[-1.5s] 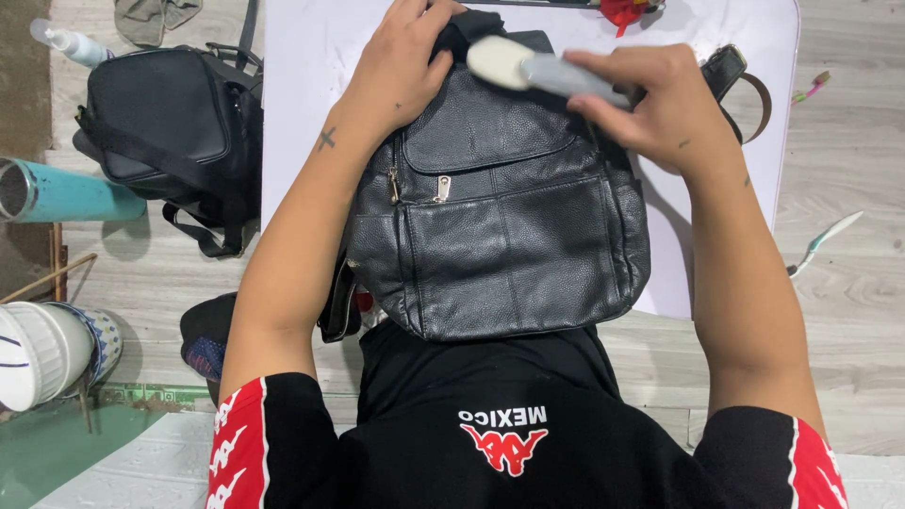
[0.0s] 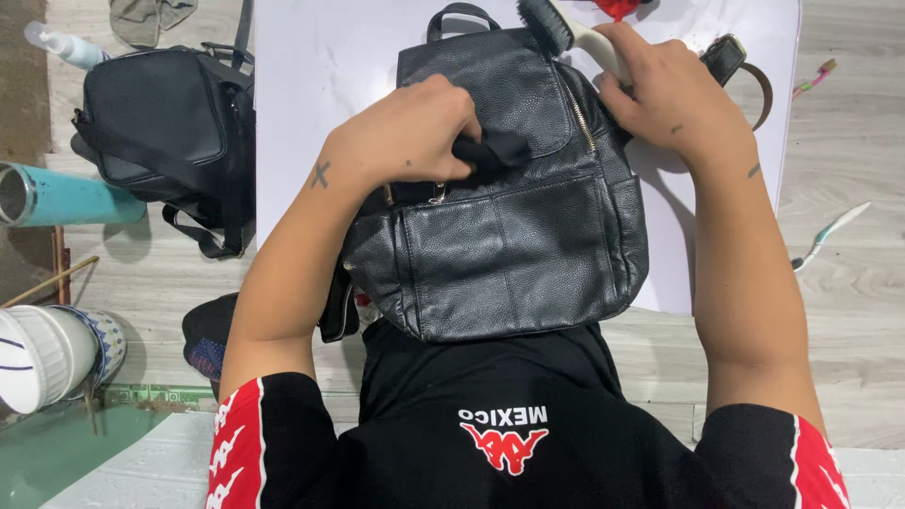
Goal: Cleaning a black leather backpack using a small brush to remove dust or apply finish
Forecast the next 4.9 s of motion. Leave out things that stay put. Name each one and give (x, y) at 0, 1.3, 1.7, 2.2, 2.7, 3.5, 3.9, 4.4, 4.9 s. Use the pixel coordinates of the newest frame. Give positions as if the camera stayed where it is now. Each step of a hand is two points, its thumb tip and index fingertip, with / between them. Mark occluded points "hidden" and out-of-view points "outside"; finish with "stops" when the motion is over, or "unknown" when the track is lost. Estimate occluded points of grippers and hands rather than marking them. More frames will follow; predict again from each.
black cloth: (491, 153) (478, 59) (511, 118) (492, 74) (514, 92) (488, 126) (442, 128) (478, 148) (471, 30)
left hand: (459, 167)/(464, 159) (436, 85)/(450, 63) (485, 127)/(498, 109) (486, 135)/(504, 49) (515, 138)/(522, 61) (476, 159)/(506, 122) (426, 151)/(439, 110) (485, 194)/(511, 166) (443, 45)/(449, 21)
right hand: (607, 79)/(596, 38) (603, 79)/(597, 42) (600, 80)/(599, 42) (598, 83)/(597, 46) (598, 81)/(599, 45) (596, 80)/(598, 43) (597, 81)/(600, 45) (596, 81)/(606, 53) (611, 79)/(579, 20)

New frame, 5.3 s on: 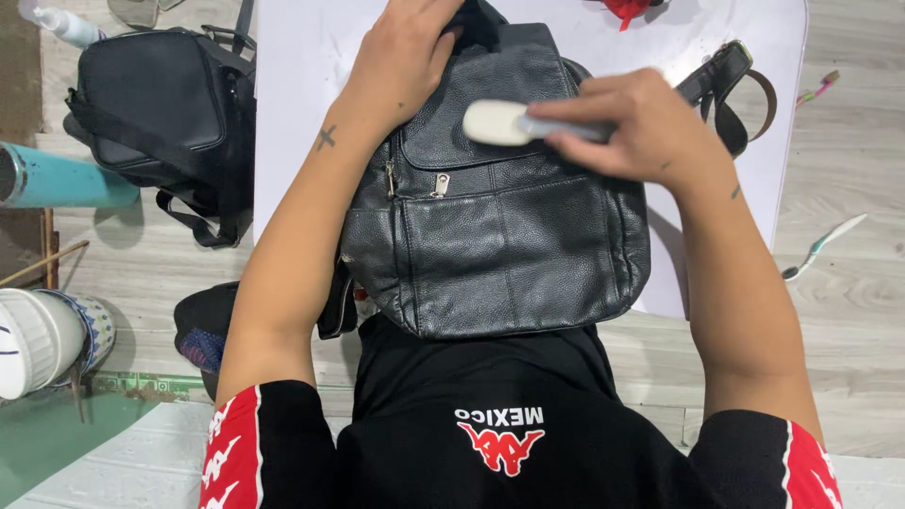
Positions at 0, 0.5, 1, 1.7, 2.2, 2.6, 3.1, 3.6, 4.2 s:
white brush with grey handle: (532, 124) (529, 137) (568, 42) (572, 42) (565, 41) stops
black cloth: (477, 23) (476, 25) (481, 27) (502, 43) (423, 15) (399, 31) stops
left hand: (451, 33)/(463, 6) (453, 35)/(459, 14) (459, 43)/(453, 38) (484, 58)/(486, 52) (426, 10)/outside (470, 447)/(650, 445) (449, 485)/(524, 464) (562, 363)/(555, 317) (533, 233)/(510, 134)
right hand: (555, 135)/(532, 109) (549, 151)/(526, 122) (580, 71)/(578, 20) (580, 65)/(575, 29) stops

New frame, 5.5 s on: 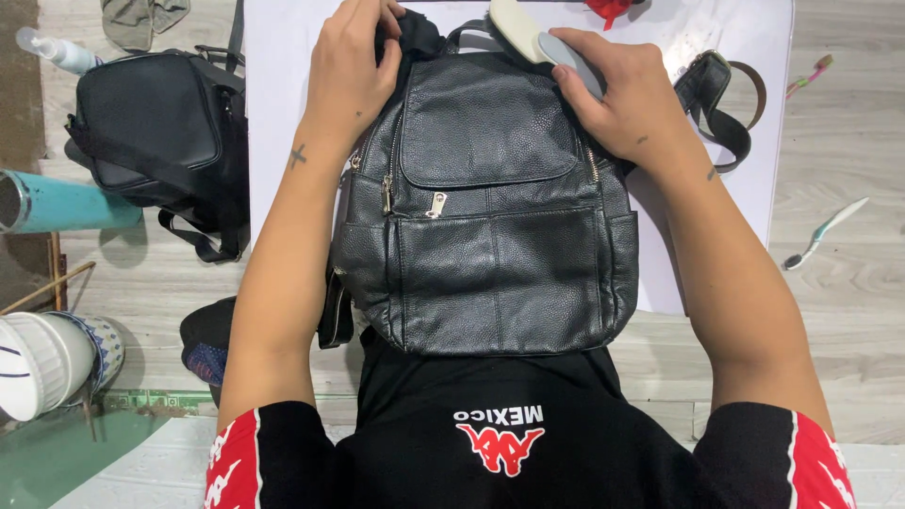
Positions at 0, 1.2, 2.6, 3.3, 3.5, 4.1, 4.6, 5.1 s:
white brush with grey handle: (546, 47) (545, 45) (548, 52) (533, 76) (483, 152) (505, 112) (517, 94) (517, 95)
black cloth: (410, 40) (455, 129) (454, 165) (397, 67) stops
left hand: (385, 43)/(391, 35) (447, 83)/(452, 76) (466, 125)/(471, 122) (365, 45)/(373, 35) (367, 45)/(375, 39) (379, 39)/(376, 40) stops
right hand: (561, 73)/(552, 37) (560, 69)/(549, 37) (564, 77)/(552, 30) (550, 101)/(538, 54) (508, 177)/(479, 139) (525, 133)/(508, 93) (541, 120)/(525, 77) (540, 118)/(524, 78)

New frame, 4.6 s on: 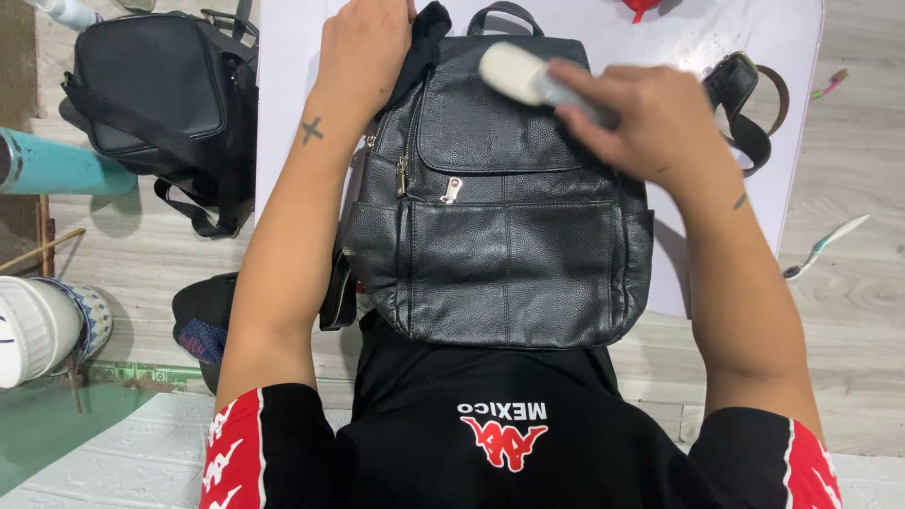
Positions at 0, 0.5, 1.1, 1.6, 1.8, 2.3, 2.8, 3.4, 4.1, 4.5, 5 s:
black leather backpack with front flap: (502, 194) (502, 194) (501, 194) (500, 193) (502, 193) (501, 193) (501, 193) (504, 189) (504, 189) (505, 189) (520, 172)
white brush with grey handle: (544, 85) (545, 86) (557, 69) (528, 97) (530, 97) (553, 70) (534, 95) (541, 89) (634, 62) (607, 159) (613, 146)
black cloth: (421, 45) (422, 45) (422, 44) (420, 43) (421, 43) (421, 41) (421, 39) (396, 59) (322, 23) stops
left hand: (400, 22)/(398, 21) (396, 18)/(397, 17) (395, 16)/(394, 18) (391, 16)/(395, 13) (391, 17)/(394, 16) (393, 10)/(395, 11) (389, 15)/(394, 10) (400, 45)/(377, 6) (325, 147)/(321, 148) (393, 211)/(373, 160) (413, 173)/(407, 130)
right hand: (567, 113)/(554, 67) (566, 112)/(553, 69) (575, 100)/(567, 51) (545, 131)/(533, 81) (549, 128)/(529, 86) (566, 107)/(555, 58) (550, 126)/(532, 85) (559, 119)/(547, 67) (661, 95)/(649, 39) (630, 196)/(620, 151) (630, 179)/(624, 131)

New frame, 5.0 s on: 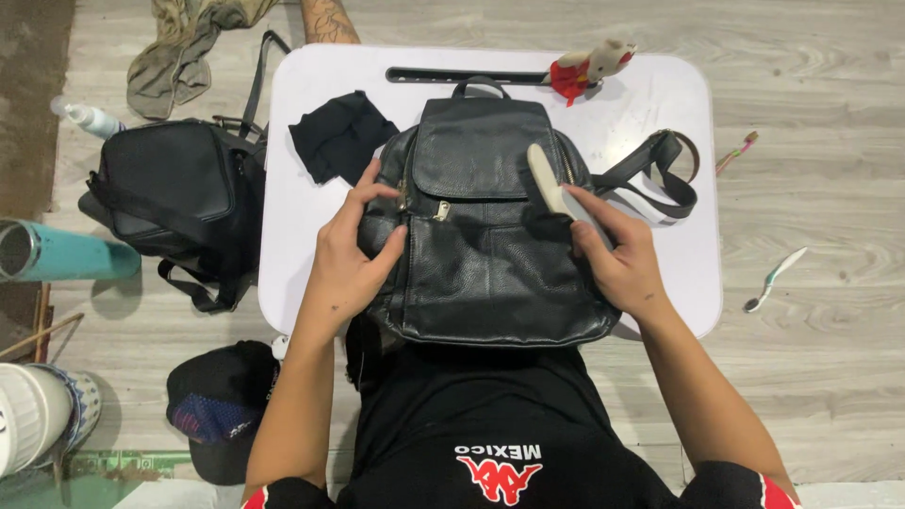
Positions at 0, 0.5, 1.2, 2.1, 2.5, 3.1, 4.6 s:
black leather backpack with front flap: (489, 223) (491, 207) (476, 185) (466, 200) (466, 200) (469, 191) (474, 170)
white brush with grey handle: (561, 199) (581, 176) (540, 189) (502, 276) (530, 233) (574, 260) (533, 198)
left hand: (403, 230)/(397, 197) (430, 196)/(439, 167) (380, 178)/(396, 163) (450, 305)/(422, 234) (463, 329)/(420, 230) (448, 311)/(431, 233) (476, 275)/(467, 189)
right hand: (578, 224)/(568, 188) (603, 205)/(596, 166) (552, 213)/(542, 177) (519, 301)/(492, 272) (532, 257)/(524, 220) (568, 284)/(593, 268) (559, 199)/(563, 199)

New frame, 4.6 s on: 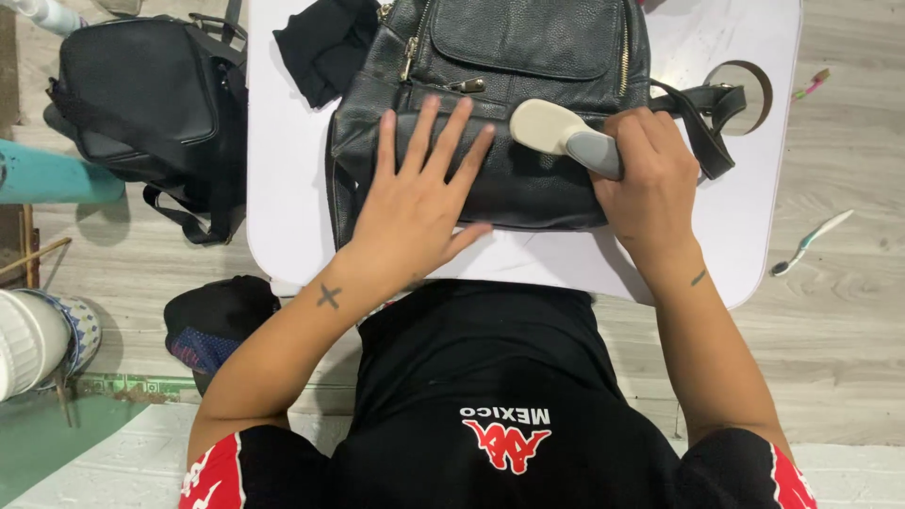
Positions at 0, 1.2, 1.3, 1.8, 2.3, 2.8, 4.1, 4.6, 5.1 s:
black leather backpack with front flap: (502, 99) (501, 99) (502, 97) (504, 98) (471, 100) (471, 98) (473, 98) (475, 100) (480, 95)
white brush with grey handle: (571, 139) (532, 197) (560, 188) (658, 157) (619, 102) (630, 92) (571, 150) (586, 152) (577, 166)
left hand: (494, 228)/(492, 124) (493, 238)/(464, 110) (488, 234)/(464, 108) (424, 139)/(407, 83) (403, 163)/(367, 117) (434, 189)/(403, 127) (414, 192)/(407, 133) (416, 191)/(407, 132) (374, 157)/(391, 126)
right hand: (602, 142)/(609, 142) (530, 222)/(526, 184) (559, 210)/(557, 171) (641, 190)/(668, 193) (585, 157)/(628, 132) (607, 123)/(670, 52) (565, 177)/(577, 119) (572, 184)/(596, 127) (574, 195)/(587, 141)

